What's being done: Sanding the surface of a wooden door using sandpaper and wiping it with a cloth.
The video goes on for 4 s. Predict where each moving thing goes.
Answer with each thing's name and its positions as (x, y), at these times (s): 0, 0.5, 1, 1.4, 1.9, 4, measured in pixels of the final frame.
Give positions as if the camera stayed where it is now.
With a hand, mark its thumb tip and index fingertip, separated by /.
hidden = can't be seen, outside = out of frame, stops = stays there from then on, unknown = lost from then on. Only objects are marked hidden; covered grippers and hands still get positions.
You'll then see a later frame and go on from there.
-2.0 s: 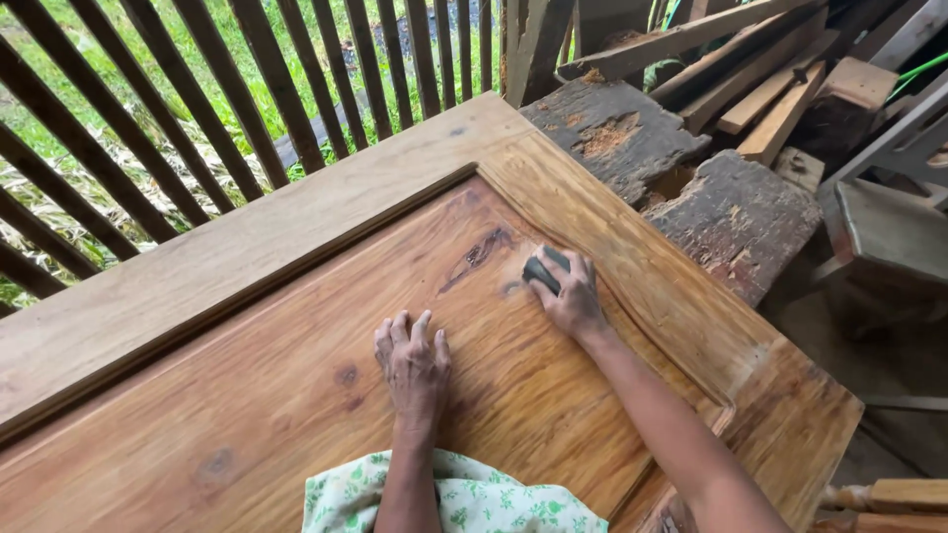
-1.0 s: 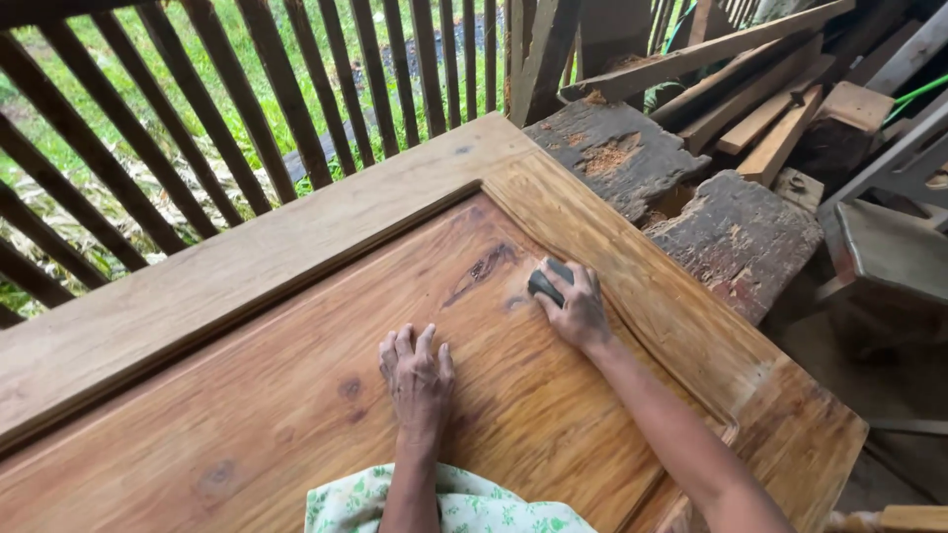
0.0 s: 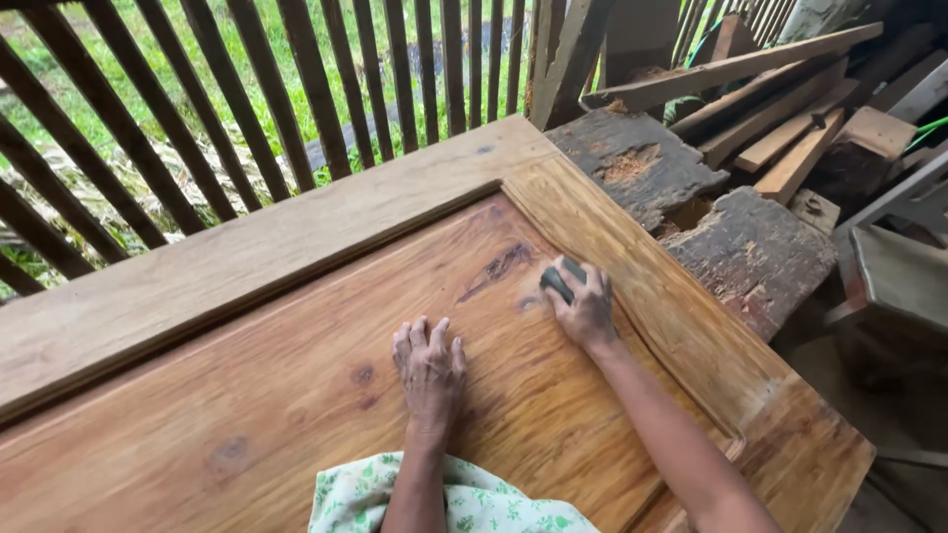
sanding block wrapped in dark sandpaper: (561, 278) (558, 270) (561, 293) (562, 292) (585, 299) hidden
green and white floral cloth: (449, 503) (449, 503) (449, 503) (449, 503) (449, 503) (551, 278)
left hand: (460, 342)/(448, 322) (458, 345)/(445, 324) (456, 344)/(442, 322) (457, 344)/(442, 323) (457, 347)/(441, 323) (533, 287)/(531, 267)
right hand: (545, 292)/(555, 263) (540, 286)/(552, 256) (550, 308)/(554, 279) (548, 309)/(553, 279) (574, 312)/(580, 279) outside

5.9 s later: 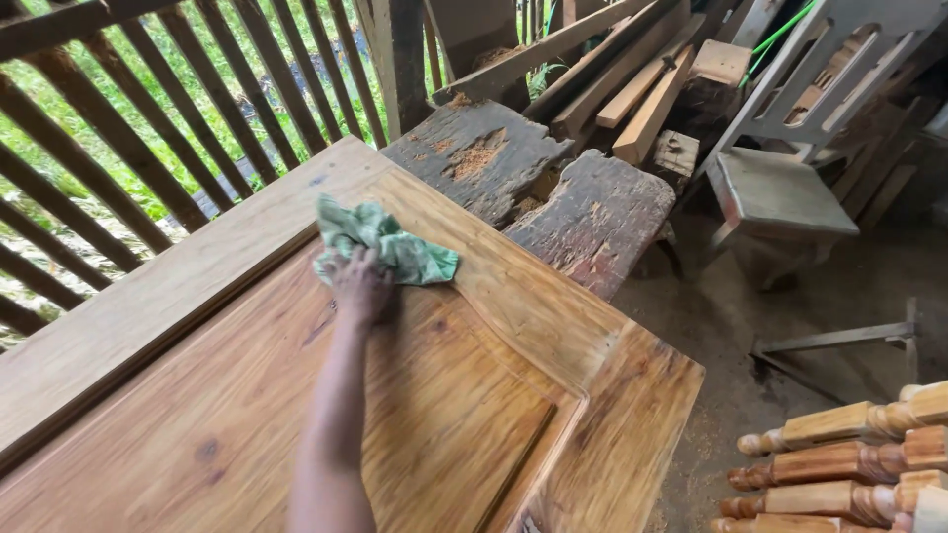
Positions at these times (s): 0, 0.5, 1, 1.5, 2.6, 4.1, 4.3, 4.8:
sanding block wrapped in dark sandpaper: hidden hidden outside (870, 446) outside (494, 290) stops
green and white floral cloth: (378, 249) (635, 380) (365, 269) (671, 473) (718, 484) (252, 529) stops
left hand: (395, 275)/(376, 258) (594, 326)/(594, 346) (397, 297)/(375, 271) (630, 436)/(634, 422) (702, 492)/(716, 466) (411, 314)/(393, 288) (411, 325)/(395, 300) (402, 319)/(391, 298)

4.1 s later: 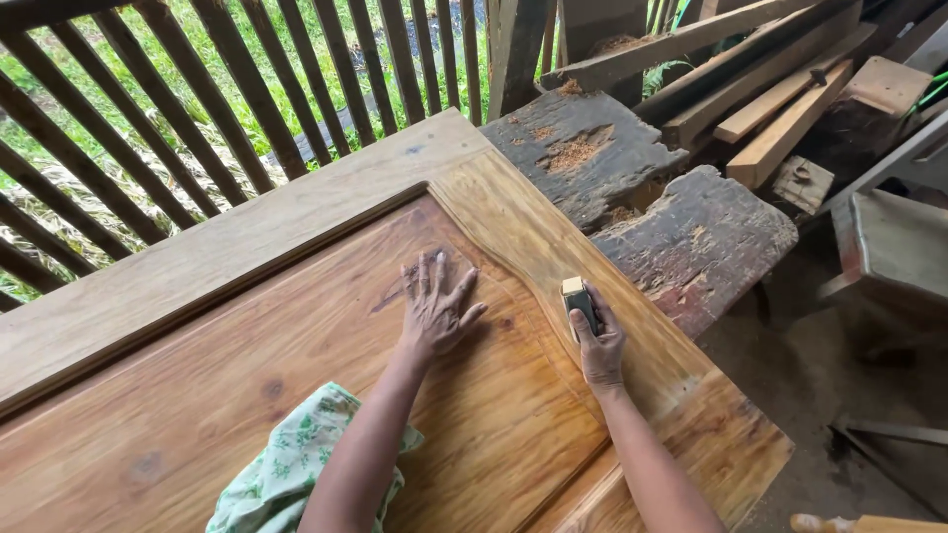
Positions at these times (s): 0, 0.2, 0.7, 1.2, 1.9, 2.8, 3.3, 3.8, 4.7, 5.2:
sanding block wrapped in dark sandpaper: (579, 303) (577, 306) (579, 305) (582, 305) (578, 307) (726, 291) (615, 311) (453, 302) (486, 285) (474, 308)
green and white floral cloth: (304, 471) (304, 471) (304, 471) (304, 471) (313, 514) (340, 453) (314, 480) (319, 517) (331, 515) (331, 513)
left hand: (487, 308)/(472, 277) (485, 319)/(472, 289) (476, 311)/(469, 286) (468, 316)/(458, 292) (347, 448)/(321, 414) (354, 420)/(359, 416) (336, 432)/(327, 419) (338, 444)/(324, 427) (338, 438)/(323, 416) (337, 437)/(321, 416)
right hand: (570, 311)/(585, 285) (570, 311)/(585, 284) (573, 311)/(587, 285) (575, 309)/(591, 284) (609, 295)/(572, 288) (704, 309)/(725, 281) (634, 303)/(618, 295) (438, 316)/(447, 285) (469, 302)/(475, 274) (467, 314)/(464, 283)

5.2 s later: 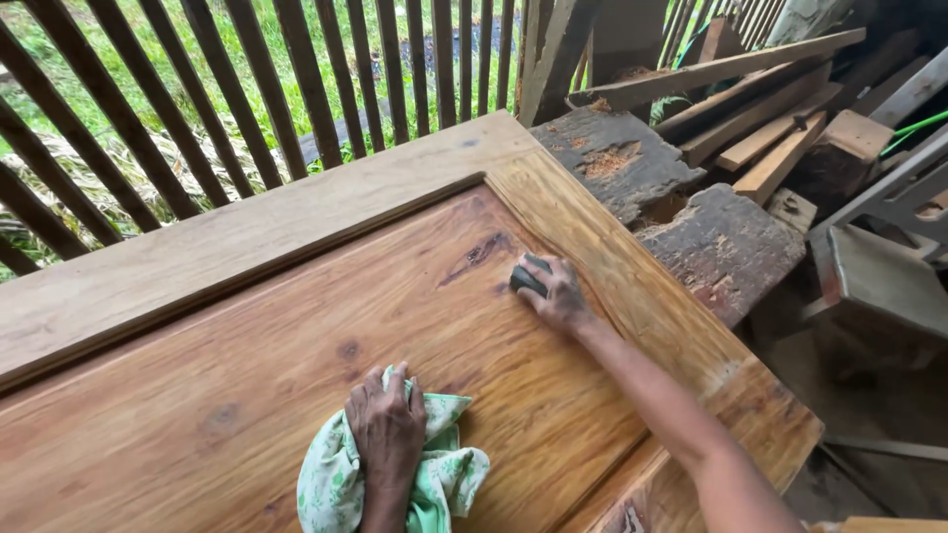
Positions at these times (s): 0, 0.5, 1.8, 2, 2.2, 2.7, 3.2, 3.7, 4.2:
sanding block wrapped in dark sandpaper: (529, 275) (541, 250) (534, 245) (536, 254) (536, 246) (537, 245) (532, 253) (537, 241) (537, 251)
right hand: (521, 281)/(521, 252) (527, 260)/(535, 229) (523, 256)/(531, 226) (524, 261)/(531, 232) (526, 261)/(535, 230) (527, 257)/(536, 230) (521, 266)/(531, 236) (525, 254)/(536, 228) (525, 263)/(537, 234)

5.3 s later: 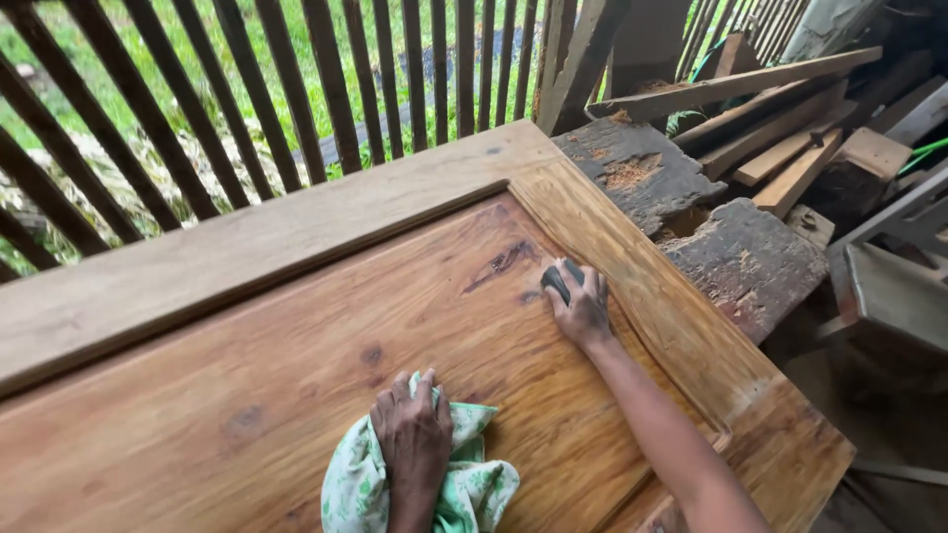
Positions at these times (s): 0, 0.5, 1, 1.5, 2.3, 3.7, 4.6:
sanding block wrapped in dark sandpaper: (560, 278) (561, 260) (561, 277) (559, 257) (566, 266) (568, 283) (555, 265)

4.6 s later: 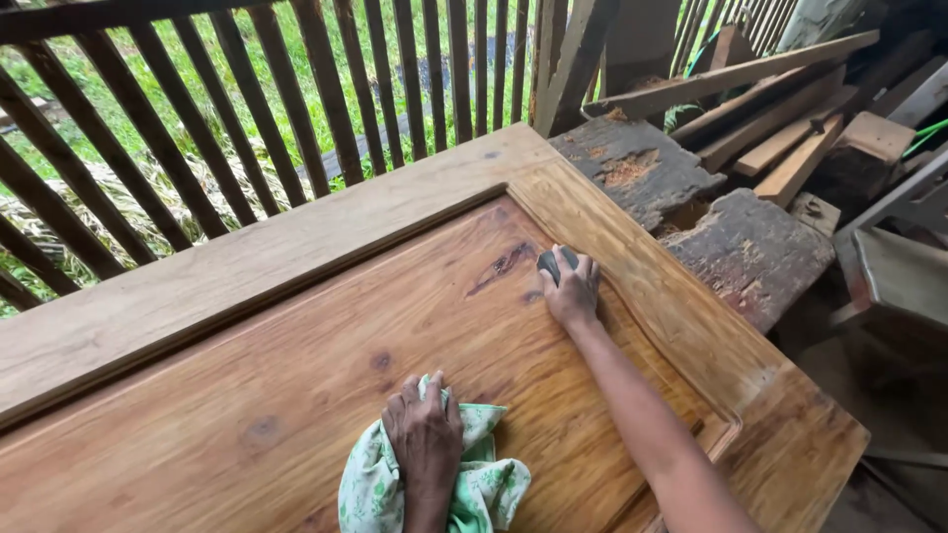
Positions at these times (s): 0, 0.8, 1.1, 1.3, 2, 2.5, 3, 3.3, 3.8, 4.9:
sanding block wrapped in dark sandpaper: (555, 264) (550, 268) (555, 260) (557, 254) (560, 269) (559, 258) (577, 280) (574, 279) (565, 281) (538, 274)
right hand: (543, 271)/(555, 243) (537, 278)/(548, 248) (542, 275)/(553, 247) (544, 271)/(554, 242) (550, 276)/(558, 247) (548, 269)/(558, 240) (561, 286)/(572, 257) (562, 285)/(574, 259) (553, 287)/(564, 261) (531, 284)/(540, 253)

